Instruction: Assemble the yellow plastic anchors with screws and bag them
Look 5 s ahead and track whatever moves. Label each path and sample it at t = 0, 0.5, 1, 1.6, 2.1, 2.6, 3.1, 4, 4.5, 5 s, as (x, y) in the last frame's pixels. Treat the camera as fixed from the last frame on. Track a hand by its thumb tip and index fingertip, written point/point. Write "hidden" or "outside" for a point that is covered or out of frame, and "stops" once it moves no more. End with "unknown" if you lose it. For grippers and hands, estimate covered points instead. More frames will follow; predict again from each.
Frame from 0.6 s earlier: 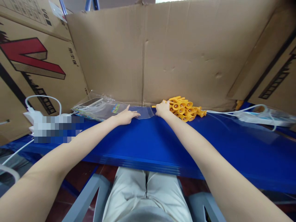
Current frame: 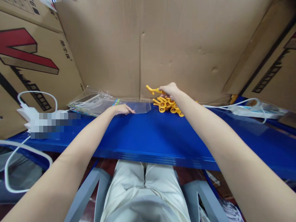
clear plastic bag with colorful header: (132, 107) (134, 107) (129, 106) (128, 107) (129, 109) (128, 110) (131, 104) (150, 96) (146, 109) (144, 109)
yellow plastic anchor: (156, 91) (149, 110) (158, 114) (159, 113) (157, 112) (149, 108) (139, 103) (145, 99) (143, 110) (138, 108)
left hand: (126, 114)/(135, 115) (129, 113)/(133, 113) (146, 111)/(139, 107) (151, 114)/(146, 110) (150, 111)/(148, 110) (153, 105)/(148, 107) (121, 101)/(121, 103) (129, 98)/(127, 90) (129, 105)/(129, 99) (128, 106)/(128, 101)
right hand: (158, 90)/(160, 90) (153, 110)/(152, 107) (165, 118)/(164, 116) (164, 115)/(163, 114) (160, 113)/(158, 112) (150, 114)/(150, 114) (143, 106)/(144, 106) (152, 104)/(149, 99) (148, 113)/(147, 109) (142, 111)/(142, 108)

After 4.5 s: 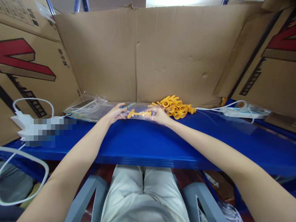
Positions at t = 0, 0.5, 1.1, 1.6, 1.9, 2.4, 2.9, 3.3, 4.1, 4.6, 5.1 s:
clear plastic bag with colorful header: (142, 113) (141, 113) (139, 108) (137, 114) (136, 116) (139, 116) (136, 117) stops
yellow plastic anchor: (140, 114) (135, 112) (130, 110) (129, 116) (127, 120) stops
yellow plastic anchor: hidden hidden hidden hidden hidden hidden hidden hidden (200, 110) (208, 98) (161, 114)
left hand: (127, 109)/(126, 104) (125, 110)/(125, 106) (123, 107)/(126, 107) (124, 113)/(126, 111) (124, 114)/(123, 114) (125, 113)/(121, 105) (123, 115)/(122, 109) (123, 116)/(124, 111) (123, 113)/(125, 114) unknown
right hand: (145, 116)/(144, 113) (139, 115)/(139, 112) (137, 114)/(135, 108) (138, 121)/(134, 116) (140, 122)/(136, 117) (180, 103)/(178, 102) (193, 110)/(196, 104) (195, 111)/(193, 111) (199, 114)/(200, 112) (209, 102)/(208, 97) (166, 115)/(164, 111)

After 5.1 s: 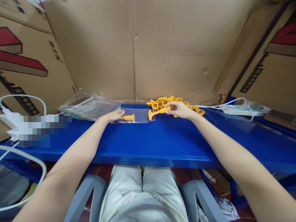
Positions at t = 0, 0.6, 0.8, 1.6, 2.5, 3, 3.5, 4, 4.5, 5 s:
yellow plastic anchor: (160, 112) (144, 114) (132, 114) (129, 112) stops
yellow plastic anchor: (199, 111) (199, 111) (199, 111) (199, 111) hidden hidden (187, 98) (158, 119) (154, 115) (155, 112)
left hand: (125, 111)/(124, 110) (126, 114)/(125, 111) (126, 114)/(126, 112) (125, 112)/(125, 109) (126, 113)/(125, 109) (125, 113)/(125, 109) (126, 114)/(125, 109) (128, 115)/(128, 111) (132, 111)/(132, 107) (153, 120)/(156, 117)
right hand: (165, 113)/(164, 108) (150, 118)/(149, 114) (140, 116)/(139, 111) (144, 112)/(141, 110) unknown

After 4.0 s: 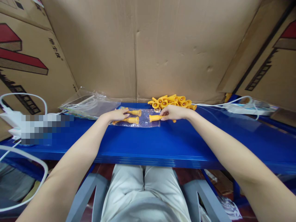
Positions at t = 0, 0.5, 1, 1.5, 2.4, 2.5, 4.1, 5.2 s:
yellow plastic anchor: (160, 118) (156, 114) (157, 111) (156, 113) (149, 112) (149, 111) (137, 112) (135, 109)
left hand: (130, 114)/(129, 110) (133, 110)/(134, 106) (156, 119)/(158, 116) (157, 105)/(156, 105) (133, 105)/(133, 109) (133, 105)/(133, 112) (127, 102)/(129, 106) unknown
right hand: (161, 120)/(160, 120) (158, 115)/(156, 115) (157, 112)/(156, 112) (158, 114)/(156, 113) (151, 112)/(151, 112) (152, 112)/(152, 111) (147, 115)/(146, 115) (139, 109)/(141, 112)

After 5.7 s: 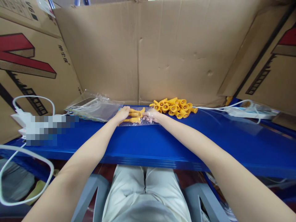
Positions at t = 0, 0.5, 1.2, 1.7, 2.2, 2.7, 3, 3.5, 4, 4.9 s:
yellow plastic anchor: (194, 110) (194, 110) (193, 109) (197, 108) (196, 94) (170, 114) (163, 120) (157, 118) (166, 118) (150, 115)
right hand: (141, 115)/(143, 115) (161, 101)/(162, 102) (190, 112)/(189, 109) (193, 110)/(196, 108) (189, 95)/(193, 91) (165, 116)/(161, 110) (163, 123)/(162, 120) (159, 118)/(160, 120) (166, 121)/(167, 120) (150, 117)/(149, 117)

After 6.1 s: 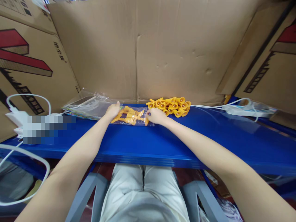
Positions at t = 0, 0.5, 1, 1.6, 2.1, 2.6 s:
left hand: (121, 101)/(122, 108) (125, 110)/(126, 109) (130, 111)/(129, 108) (124, 114)/(126, 112) (126, 116)/(130, 116) (126, 112)/(129, 113)
right hand: (148, 116)/(145, 116) (144, 114)/(139, 111) (140, 116)/(140, 115) (140, 115)/(145, 115) (144, 113)/(147, 114) (145, 114)/(146, 110)

